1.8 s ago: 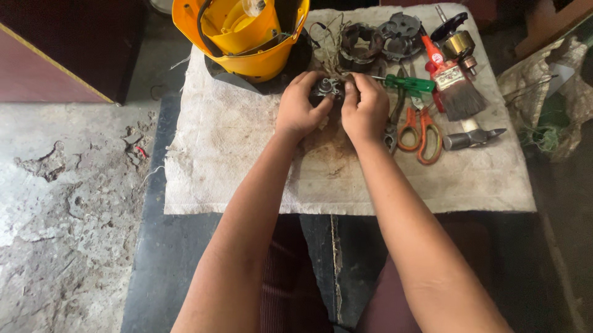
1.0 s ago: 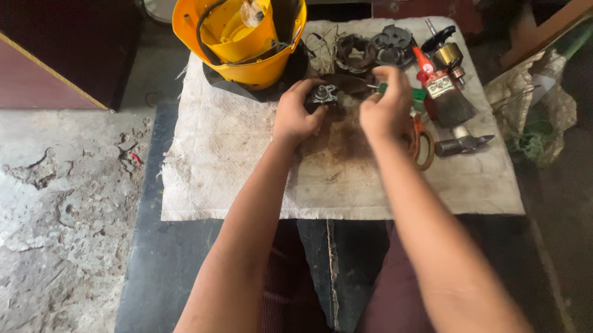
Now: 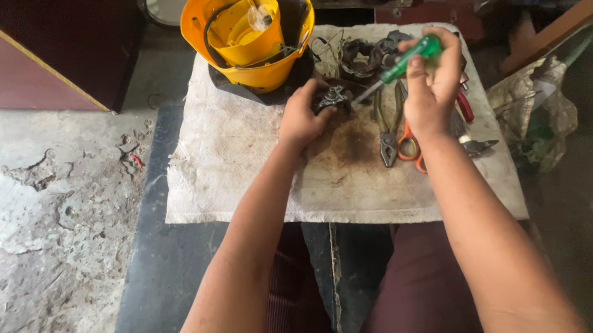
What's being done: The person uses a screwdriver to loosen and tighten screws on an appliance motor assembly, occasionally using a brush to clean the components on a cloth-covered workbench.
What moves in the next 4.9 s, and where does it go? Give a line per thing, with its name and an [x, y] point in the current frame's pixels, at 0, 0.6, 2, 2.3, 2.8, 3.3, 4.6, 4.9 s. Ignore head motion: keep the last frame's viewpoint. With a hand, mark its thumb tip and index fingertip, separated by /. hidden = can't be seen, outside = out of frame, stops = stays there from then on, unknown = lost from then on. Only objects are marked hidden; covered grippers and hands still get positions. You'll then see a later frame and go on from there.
green-handled screwdriver: [396, 71] [366, 72] [359, 58] [336, 80] [335, 85] [337, 84] [337, 71] [341, 66]
right hand: [412, 57]/[423, 40] [380, 62]/[386, 42] [373, 38]/[367, 18] [346, 0]/[340, 13] outside/[349, 22] outside/[348, 25] [350, 2]/[343, 31] outside/[350, 28]

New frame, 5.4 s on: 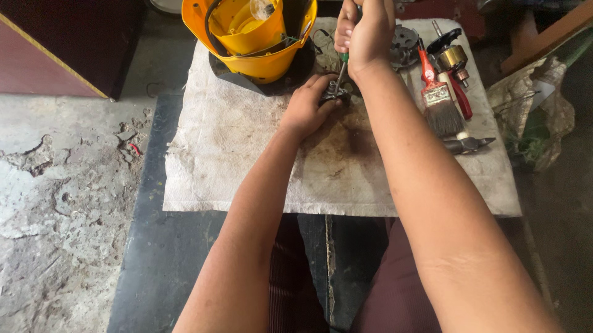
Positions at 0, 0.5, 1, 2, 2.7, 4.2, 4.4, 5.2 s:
green-handled screwdriver: [346, 56] [347, 55] [345, 61] [341, 72] [341, 54] [343, 45] stops
left hand: [339, 103]/[337, 77] [339, 103]/[336, 76] [334, 102]/[334, 81] [338, 102]/[336, 75] [338, 101]/[335, 74] [332, 97]/[334, 75] [329, 99]/[333, 75] [324, 107]/[332, 75]
right hand: outside/[357, 20] outside/[358, 16] outside/[345, 17] outside/[359, 10] outside/[349, 20] [331, 21]/outside unknown

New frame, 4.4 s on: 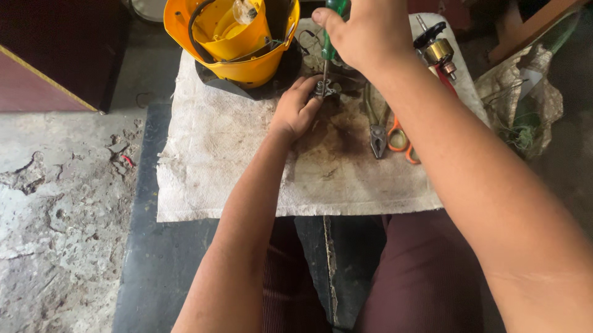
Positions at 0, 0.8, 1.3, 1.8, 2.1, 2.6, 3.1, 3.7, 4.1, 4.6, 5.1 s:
green-handled screwdriver: [327, 46] [327, 48] [329, 50] [332, 49] [336, 52] [330, 68] [335, 57] [331, 71] [329, 80] [339, 53] [328, 68]

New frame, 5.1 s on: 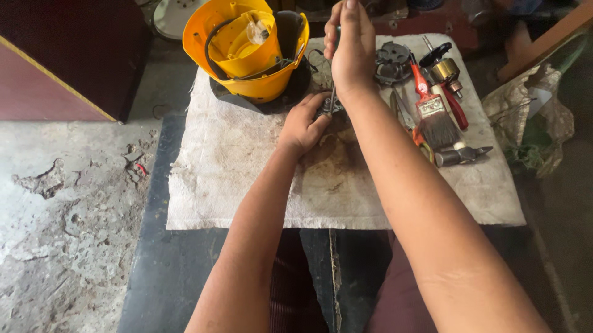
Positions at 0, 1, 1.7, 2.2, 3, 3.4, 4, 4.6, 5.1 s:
green-handled screwdriver: [335, 85] [334, 67] [346, 69] [345, 72] [337, 76] [336, 80] [340, 75] [340, 77] [348, 78]
right hand: [353, 0]/[334, 22] [321, 6]/[322, 22] [338, 45]/[366, 39] [339, 56]/[359, 49] [343, 67]/[332, 59] [340, 66]/[330, 56] [336, 66]/[331, 54] [343, 72]/[330, 64] [349, 67]/[349, 57]

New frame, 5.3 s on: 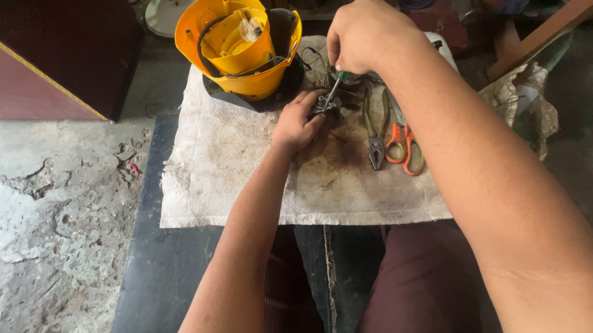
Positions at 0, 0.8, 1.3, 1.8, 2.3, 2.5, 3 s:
green-handled screwdriver: [343, 74] [337, 77] [337, 75] [335, 83] [334, 89] [338, 77] [331, 89]
right hand: [342, 67]/[336, 58] outside/[342, 28] [346, 6]/[348, 41] [371, 7]/[353, 42] [359, 12]/[354, 41] [349, 15]/[351, 42] [356, 4]/[346, 29]

